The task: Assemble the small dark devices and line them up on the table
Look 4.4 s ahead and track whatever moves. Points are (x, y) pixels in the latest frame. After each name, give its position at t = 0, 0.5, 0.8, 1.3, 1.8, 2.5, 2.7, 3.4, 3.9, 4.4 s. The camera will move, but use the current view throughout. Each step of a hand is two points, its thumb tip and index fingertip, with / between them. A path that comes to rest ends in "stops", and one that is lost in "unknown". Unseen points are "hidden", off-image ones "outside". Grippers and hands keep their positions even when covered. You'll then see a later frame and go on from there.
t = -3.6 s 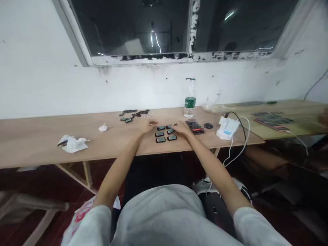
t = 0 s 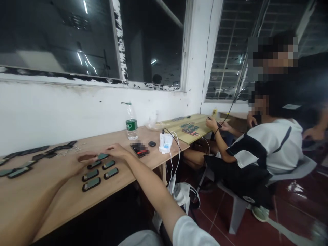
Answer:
small dark oblong device: (94, 165) (94, 165) (94, 165) (94, 165) (94, 165) (92, 163) (92, 162) (89, 165) (90, 171) (88, 173)
small dark oblong device: (102, 156) (110, 161) (108, 163) stops
small dark oblong device: (109, 165) (109, 165) (109, 165) (109, 165) (109, 165) (109, 165) (109, 165) (109, 165) (109, 165) (108, 171)
left hand: (95, 158)/(95, 156) (78, 165)/(72, 168) (80, 175)/(78, 172) (80, 176)/(79, 174) (81, 175)/(81, 173) (85, 169)/(85, 165) (85, 167)/(86, 163) (86, 169)/(85, 164) (91, 175)/(92, 170) (91, 180)/(96, 173)
right hand: (99, 154)/(100, 155) (113, 158)/(111, 160) (113, 160)/(111, 161) (108, 163)/(108, 164) (108, 159)/(109, 162) (93, 161)/(96, 160) (93, 161)/(95, 162) (86, 166)/(88, 165) (95, 164)/(94, 166) (113, 171)/(108, 174)

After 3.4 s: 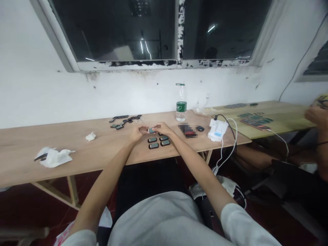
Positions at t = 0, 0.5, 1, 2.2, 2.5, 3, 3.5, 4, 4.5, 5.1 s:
small dark oblong device: (165, 143) (165, 143) (165, 143) (165, 142) (165, 142) (164, 141) (165, 142) (164, 143) (164, 142) (159, 139)
left hand: (150, 132)/(148, 129) (152, 137)/(152, 134) (154, 140)/(155, 136) (156, 146)/(153, 143) (156, 146)/(154, 144) (155, 145)/(154, 141) (153, 145)/(153, 145) (153, 144)/(152, 145) (152, 144)/(152, 144) (155, 143)/(157, 141)
right hand: (150, 130)/(150, 130) (154, 130)/(153, 132) (166, 139)/(162, 140) (164, 144)/(163, 142) (164, 144)/(162, 141) (168, 143)/(166, 140) (169, 144)/(166, 142) (168, 145)/(165, 140) (166, 144)/(165, 141) (160, 141)/(159, 142)

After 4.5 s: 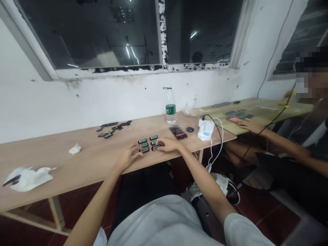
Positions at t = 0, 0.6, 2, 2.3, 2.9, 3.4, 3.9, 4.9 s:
small dark oblong device: (156, 148) (150, 145) (149, 148) (148, 148) (160, 144) (158, 147) hidden hidden
left hand: (143, 151)/(143, 151) (145, 150)/(148, 147) (144, 152)/(146, 150) (145, 152)/(147, 149) (135, 148)/(135, 148) (133, 152)/(134, 150) (131, 147)/(132, 151) (141, 155)/(144, 150)
right hand: (158, 149)/(157, 146) (150, 147)/(150, 148) (148, 147)/(148, 146) (148, 147)/(148, 146) (161, 142)/(162, 142) (160, 144)/(161, 144) (147, 155)/(145, 154) (146, 149)/(144, 148)

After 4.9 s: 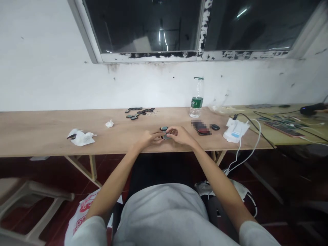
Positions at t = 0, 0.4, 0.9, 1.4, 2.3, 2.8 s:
left hand: (162, 139)/(166, 136) (163, 138)/(166, 136) (160, 135)/(161, 133) (151, 136)/(153, 133) (154, 134)/(153, 133) (162, 137)/(163, 135)
right hand: (167, 135)/(165, 134) (168, 133)/(168, 133) (168, 133)/(168, 133) (168, 134)/(166, 138) (183, 133)/(182, 132) (204, 129)/(200, 122)

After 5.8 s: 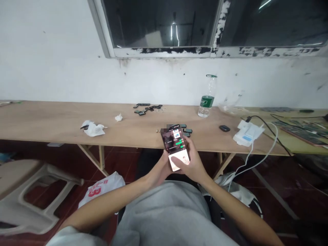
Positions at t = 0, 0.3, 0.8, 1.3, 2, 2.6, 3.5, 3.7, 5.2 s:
black smartphone: (176, 147) (175, 152) (175, 153) stops
left hand: (166, 150)/(182, 145) (165, 151)/(181, 152) (166, 154)/(178, 149) (166, 154)/(180, 152) (167, 155)/(179, 152) (167, 154)/(180, 152) (170, 160)/(179, 150) (174, 160)/(179, 151) (183, 178)/(176, 146)
right hand: (172, 157)/(180, 136) (175, 152)/(175, 147) (180, 155)/(176, 141) (185, 153)/(178, 141) (187, 153)/(178, 142) (187, 153)/(179, 141) (186, 152)/(178, 140) (185, 151)/(178, 140) (184, 156)/(182, 138)

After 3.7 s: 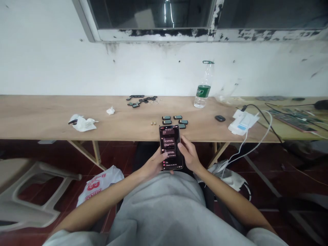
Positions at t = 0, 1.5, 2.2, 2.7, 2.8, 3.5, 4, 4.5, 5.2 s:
left hand: (169, 152)/(173, 143) (178, 170)/(171, 138) (178, 171)/(171, 139) (177, 174)/(171, 139) (177, 174)/(171, 139) (177, 174)/(171, 139) (176, 174)/(172, 140) (175, 171)/(169, 138) (171, 167)/(168, 138)
right hand: (179, 143)/(172, 132) (179, 148)/(176, 130) (181, 146)/(181, 128) (182, 146)/(180, 128) (181, 146)/(180, 128) (178, 149)/(180, 128) (178, 153)/(180, 128) (181, 153)/(179, 128) (184, 160)/(177, 128)

